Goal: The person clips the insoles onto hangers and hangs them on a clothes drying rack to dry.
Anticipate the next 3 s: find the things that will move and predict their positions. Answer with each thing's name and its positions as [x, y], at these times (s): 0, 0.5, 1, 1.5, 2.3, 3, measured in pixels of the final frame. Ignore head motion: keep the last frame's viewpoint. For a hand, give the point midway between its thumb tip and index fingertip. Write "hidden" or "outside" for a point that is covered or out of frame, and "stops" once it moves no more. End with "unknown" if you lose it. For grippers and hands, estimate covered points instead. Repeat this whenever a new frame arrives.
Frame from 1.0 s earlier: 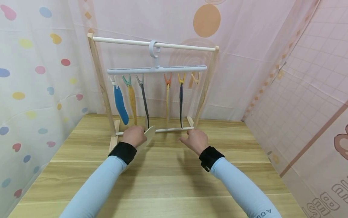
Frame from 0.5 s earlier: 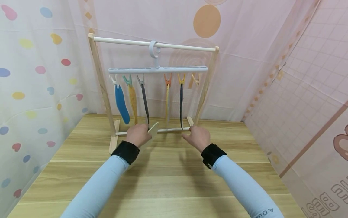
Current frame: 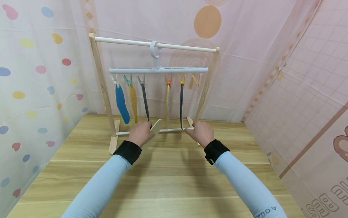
cream insole: [151, 133] [153, 133] [157, 132] [161, 131] [168, 130] hidden
left hand: [144, 131] [147, 130] [149, 129] [154, 128] [161, 126] unknown
right hand: [181, 130] [184, 123] [186, 113] [190, 108] [191, 98] unknown

